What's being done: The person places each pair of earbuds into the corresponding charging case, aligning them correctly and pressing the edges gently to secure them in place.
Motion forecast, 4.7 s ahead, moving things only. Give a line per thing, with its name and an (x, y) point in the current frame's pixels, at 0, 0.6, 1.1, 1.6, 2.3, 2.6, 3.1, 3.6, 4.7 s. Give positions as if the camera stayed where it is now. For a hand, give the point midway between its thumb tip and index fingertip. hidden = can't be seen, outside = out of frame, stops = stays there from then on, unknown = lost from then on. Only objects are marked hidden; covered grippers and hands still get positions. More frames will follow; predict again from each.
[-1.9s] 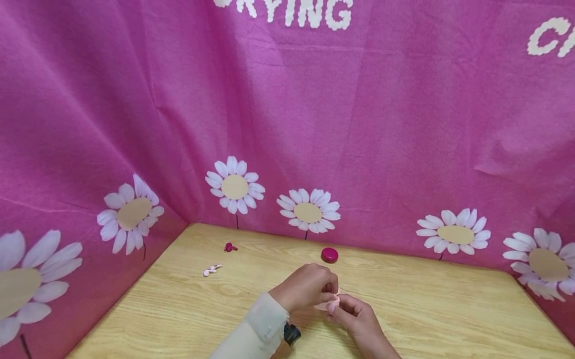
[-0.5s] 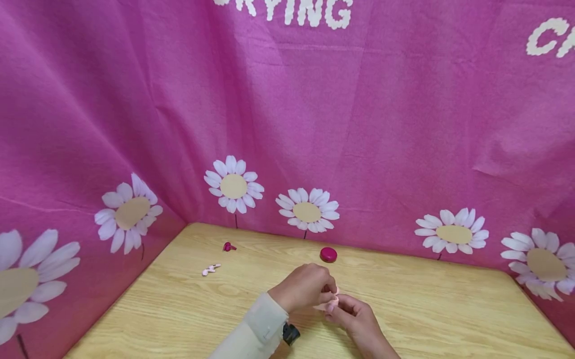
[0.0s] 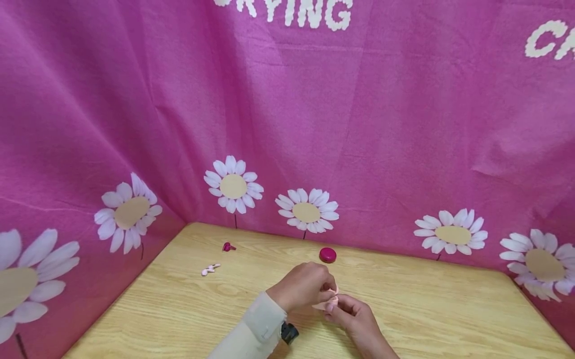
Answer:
left hand: (335, 289) (325, 275) (318, 283) stops

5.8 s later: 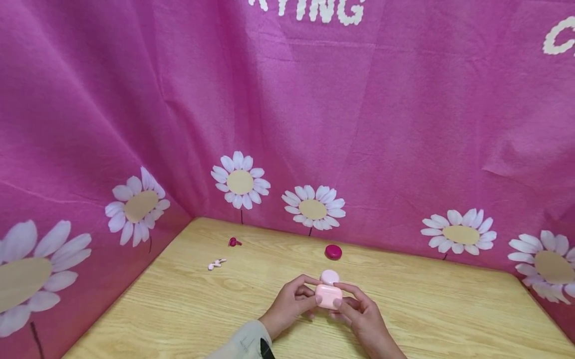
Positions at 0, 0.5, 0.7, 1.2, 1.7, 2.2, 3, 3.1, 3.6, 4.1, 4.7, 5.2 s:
pink rectangular charging case: (329, 296) (329, 296) (330, 296) (329, 300) (328, 304) (328, 309) stops
left hand: (324, 287) (324, 288) (325, 291) (323, 294) (323, 296) (322, 302) (323, 305) (323, 305) (322, 303) (322, 303) (321, 297) (317, 282)
right hand: (336, 288) (336, 288) (336, 290) (336, 296) (337, 301) (335, 307) (335, 306) (334, 306) (335, 306) (334, 306) (335, 304) (340, 294)

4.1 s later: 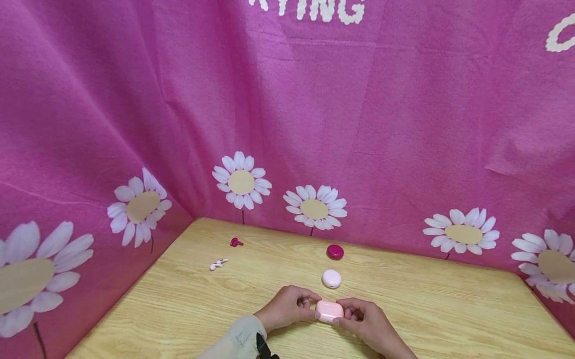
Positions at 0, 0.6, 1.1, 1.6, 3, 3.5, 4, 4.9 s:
round pale pink charging case: (332, 278) (332, 278) (332, 278) (332, 278) (332, 278) (332, 279) (333, 270) (339, 255)
left hand: (324, 303) (322, 297) (318, 282) (324, 269) unknown
right hand: (336, 306) (337, 304) (342, 294) (346, 275) (344, 262) (344, 264) (349, 258) (349, 250)

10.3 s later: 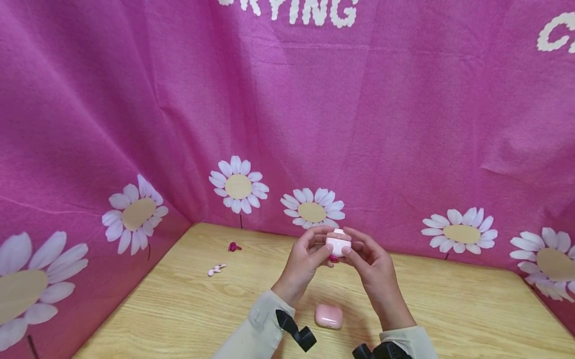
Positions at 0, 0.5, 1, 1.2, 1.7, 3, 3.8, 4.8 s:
left hand: (335, 235) (335, 235) (336, 234) (336, 235) (334, 233) (335, 238) (334, 240) (326, 244)

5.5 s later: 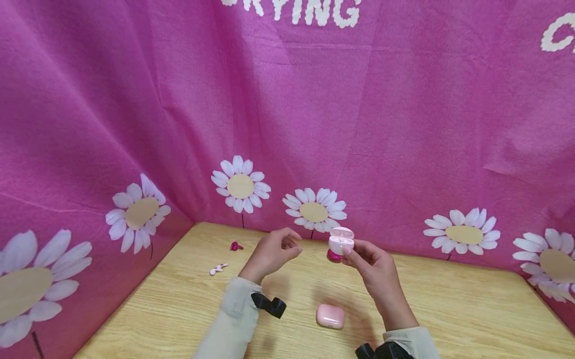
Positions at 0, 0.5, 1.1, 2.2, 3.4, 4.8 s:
pale pink earbud: (214, 271) (214, 271) (214, 271) hidden hidden (276, 233)
left hand: (304, 242) (260, 244) (225, 253) (222, 266) (221, 261) (282, 231)

